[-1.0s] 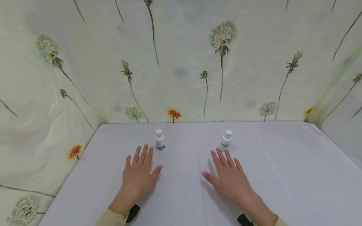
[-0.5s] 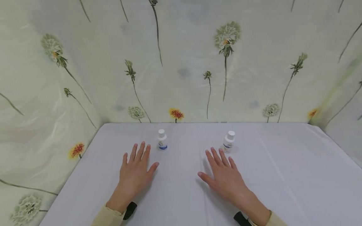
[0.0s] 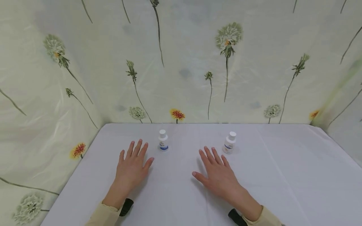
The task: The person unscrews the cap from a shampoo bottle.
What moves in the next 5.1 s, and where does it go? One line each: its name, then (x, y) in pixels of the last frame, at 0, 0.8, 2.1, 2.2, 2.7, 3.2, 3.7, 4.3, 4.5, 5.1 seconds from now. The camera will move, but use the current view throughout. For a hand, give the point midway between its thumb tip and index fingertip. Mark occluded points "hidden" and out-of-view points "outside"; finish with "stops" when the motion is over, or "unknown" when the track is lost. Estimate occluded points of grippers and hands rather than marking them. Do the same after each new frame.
right hand: (203, 160) (198, 156) (188, 148) (187, 148) (182, 146) (179, 145) (177, 144) (175, 142) (174, 141) (172, 142)

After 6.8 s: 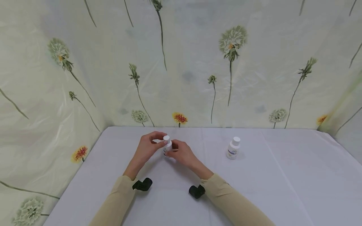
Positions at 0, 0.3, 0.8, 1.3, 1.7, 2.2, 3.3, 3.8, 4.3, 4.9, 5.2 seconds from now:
small white bottle with blue label: (167, 148) (167, 148) (168, 149) (170, 151) (173, 153) (176, 154) (187, 157) (192, 159) (199, 162) (206, 167) (208, 170)
white bottle cap: (166, 139) (166, 138) (168, 139) (169, 140) (172, 142) (174, 143) (186, 145) (192, 148) (199, 151) (206, 156) (209, 158)
left hand: (175, 137) (174, 137) (175, 137) (177, 139) (179, 141) (183, 142) (194, 144) (199, 146) (207, 149) (213, 154) (216, 156)
right hand: (173, 147) (173, 147) (174, 147) (176, 150) (178, 151) (181, 152) (191, 154) (196, 156) (203, 159) (208, 165) (210, 166)

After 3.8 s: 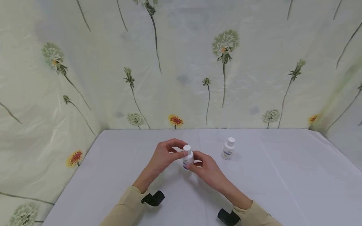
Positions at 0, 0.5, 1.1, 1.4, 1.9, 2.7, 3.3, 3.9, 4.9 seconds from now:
small white bottle with blue label: (188, 160) (195, 163) (202, 168) (204, 170) (205, 175) (205, 178) (204, 178) (205, 175) (206, 175)
white bottle cap: (187, 149) (194, 152) (201, 157) (204, 158) (204, 163) (204, 166) (203, 164) (204, 163) (197, 167)
left hand: (194, 147) (202, 150) (209, 155) (211, 156) (211, 160) (214, 163) (213, 162) (212, 160) (207, 165)
right hand: (192, 157) (198, 160) (204, 165) (206, 167) (207, 171) (207, 174) (207, 175) (208, 174) (209, 173)

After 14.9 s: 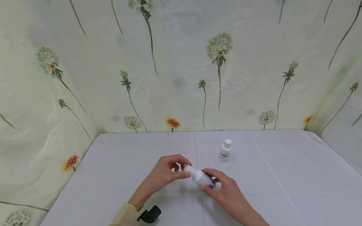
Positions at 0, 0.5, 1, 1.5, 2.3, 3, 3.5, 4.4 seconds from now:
small white bottle with blue label: (203, 179) (204, 178) (205, 176) (207, 176) (207, 176) (206, 176) (204, 175) (197, 169)
white bottle cap: (188, 169) (188, 168) (189, 169) (190, 170) (186, 170) (181, 171) (177, 170) (167, 165)
left hand: (197, 168) (196, 166) (196, 167) (198, 167) (195, 167) (190, 171) (186, 169) (176, 164)
right hand: (206, 176) (208, 177) (209, 174) (210, 173) (210, 173) (209, 174) (208, 173) (202, 166)

